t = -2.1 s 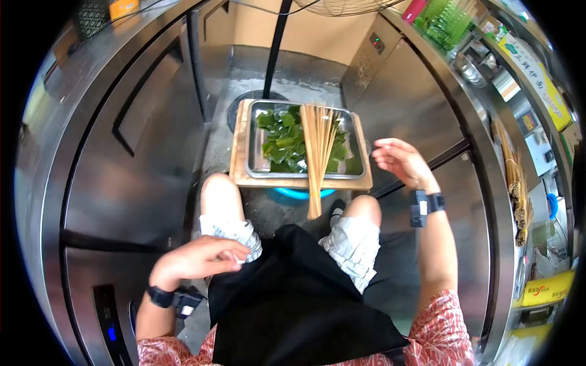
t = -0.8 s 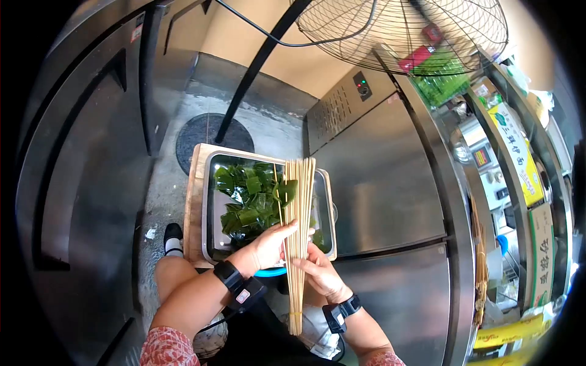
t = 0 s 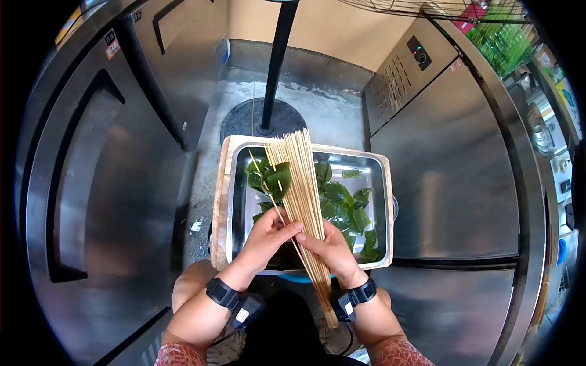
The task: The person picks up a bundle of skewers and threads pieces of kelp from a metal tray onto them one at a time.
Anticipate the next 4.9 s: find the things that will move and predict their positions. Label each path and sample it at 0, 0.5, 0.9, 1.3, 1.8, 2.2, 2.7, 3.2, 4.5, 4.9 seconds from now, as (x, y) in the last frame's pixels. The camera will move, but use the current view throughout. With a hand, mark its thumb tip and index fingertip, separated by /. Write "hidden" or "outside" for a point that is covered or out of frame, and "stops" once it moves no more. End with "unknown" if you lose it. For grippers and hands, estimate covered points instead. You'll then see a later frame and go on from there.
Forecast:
bundle of bamboo skewers: (306, 224) (317, 247) (347, 269) (339, 294) (317, 300) (307, 304) (307, 309) (305, 308) (339, 293) (354, 283)
left hand: (299, 222)/(298, 214) (301, 230)/(299, 229) (335, 251)/(333, 251) (333, 270)/(333, 264) (324, 259)/(326, 257) (313, 254)/(316, 255) (317, 259)/(319, 258) (314, 254)/(312, 259) (341, 293)/(342, 282) (279, 248)/(271, 242)
right hand: (300, 235)/(298, 221) (312, 248)/(306, 239) (337, 270)/(334, 254) (342, 284)/(336, 266) (325, 280)/(327, 264) (321, 282)/(323, 263) (321, 284)/(321, 269) (319, 287)/(322, 269) (346, 261)/(326, 258) (354, 250)/(343, 250)

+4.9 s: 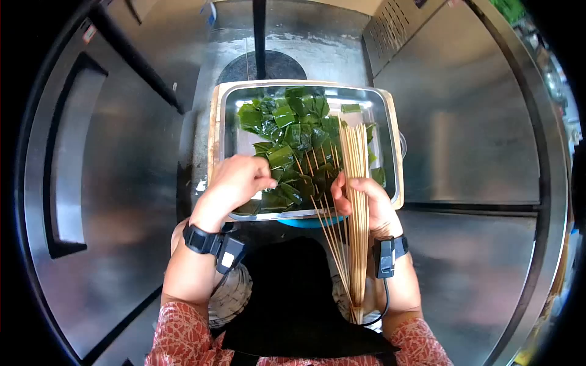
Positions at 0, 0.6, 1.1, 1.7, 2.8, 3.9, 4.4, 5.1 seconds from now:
bundle of bamboo skewers: (356, 220) (352, 217) (348, 222) (346, 221) (338, 217) (336, 214) stops
green kelp piece: hidden hidden hidden (277, 120) hidden hidden (256, 164) (256, 164)
left hand: (273, 186)/(264, 181) (255, 214)/(260, 204) (280, 170)/(282, 150) (269, 133)/(270, 133) (274, 159)/(270, 154) (272, 163)/(270, 159) (223, 125)/(225, 127) (211, 119)/(207, 112)
right hand: (354, 182)/(342, 182) (338, 184)/(332, 172) (331, 184)/(327, 175) (329, 182)/(328, 178) (321, 181)/(320, 171) (317, 180)/(315, 167) stops

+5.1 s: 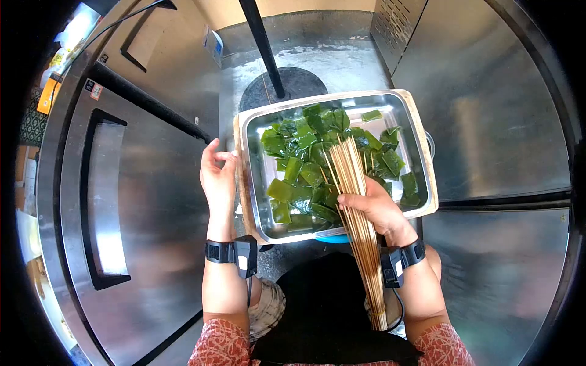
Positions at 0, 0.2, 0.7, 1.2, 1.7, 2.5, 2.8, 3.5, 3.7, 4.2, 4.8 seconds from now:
green kelp piece: (280, 190) (280, 190) (286, 196) (288, 165) (308, 143) (311, 153) (308, 154) (308, 163) (311, 165) (322, 171) (313, 168)
left hand: (232, 153)/(227, 146) (238, 157)/(234, 148) (283, 207)/(288, 186) (284, 161)/(285, 156) (299, 145)/(303, 141) (312, 158)/(312, 150) (309, 156)/(310, 153) (299, 156)/(305, 147) (301, 158)/(309, 153) (312, 164)/(322, 161) (308, 162)/(310, 154)
right hand: (340, 199)/(340, 187) (342, 199)/(342, 186) (340, 200)/(341, 188) (336, 201)/(339, 191) (331, 202)/(334, 192) (333, 202)/(337, 190) (333, 202)/(337, 191) (328, 209)/(331, 195) (329, 209)/(332, 195) (333, 207)/(336, 194) (329, 211)/(332, 196)

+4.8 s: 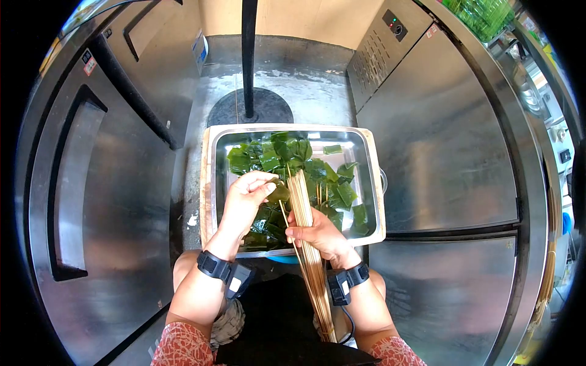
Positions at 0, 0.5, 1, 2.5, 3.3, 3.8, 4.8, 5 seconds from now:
bundle of bamboo skewers: (309, 253) (316, 254) (323, 251) (310, 253) stops
green kelp piece: (277, 191) (288, 196) (293, 208) hidden hidden hidden hidden hidden
green kelp piece: hidden hidden hidden (261, 176) (267, 182) (277, 182) (272, 191) (275, 196)
left hand: (272, 185)/(275, 178) (281, 192)/(284, 186) (286, 208)/(284, 203) (269, 179)/(265, 179) (264, 174)/(253, 178) (271, 178)/(272, 173) (268, 179)/(270, 183) (274, 184)/(277, 187)
right hand: (287, 232)/(290, 219) (294, 229)/(297, 217) (306, 223)/(307, 212) (289, 231)/(291, 223) stops

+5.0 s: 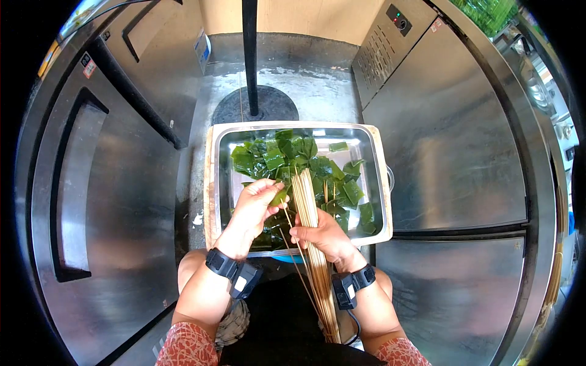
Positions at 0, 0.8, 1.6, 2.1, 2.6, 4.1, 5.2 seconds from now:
green kelp piece: (279, 196) (299, 216) (293, 220) (296, 218) (289, 217) (275, 219) (279, 217)
green kelp piece: hidden hidden hidden hidden hidden (269, 173) (277, 185)
left hand: (278, 183)/(281, 186) (290, 215)/(291, 200) (250, 193)/(255, 182) (255, 198)/(250, 189) (252, 197)/(253, 185) (266, 174)/(264, 165) (272, 177)/(269, 167)
right hand: (291, 231)/(296, 221) (299, 226)/(301, 215) (312, 229)/(307, 229) (305, 231)/(304, 221) (298, 228)/(298, 217) (284, 227)/(290, 217) (287, 228)/(294, 218)

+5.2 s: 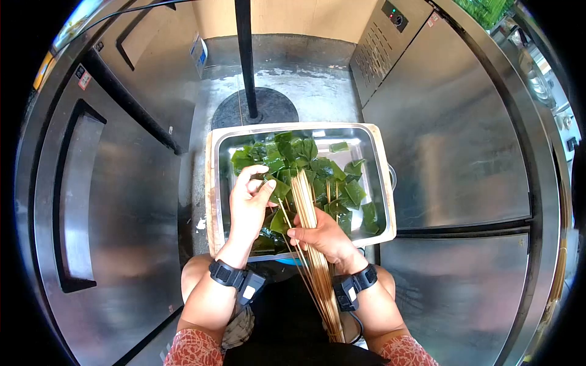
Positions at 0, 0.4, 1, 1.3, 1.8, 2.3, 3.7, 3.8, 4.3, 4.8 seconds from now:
green kelp piece: (277, 189) (278, 190) (284, 191) (282, 191) (304, 218) (301, 220) hidden hidden hidden hidden
green kelp piece: hidden hidden hidden hidden hidden hidden (269, 177) (270, 177) (275, 181) (278, 185)
left hand: (272, 181)/(269, 171) (274, 182)/(278, 179) (276, 189)/(282, 184) (275, 190)/(278, 181) (297, 218)/(301, 211) (298, 218)/(295, 215) (264, 177)/(263, 170) (265, 178)/(263, 171) (272, 182)/(269, 171) (274, 188)/(273, 178)
right hand: (289, 232)/(296, 222) (289, 234)/(295, 223) (291, 232)/(297, 222) (292, 231)/(298, 221) (301, 225)/(305, 211) (318, 234)/(311, 236) (293, 232)/(293, 227) stops

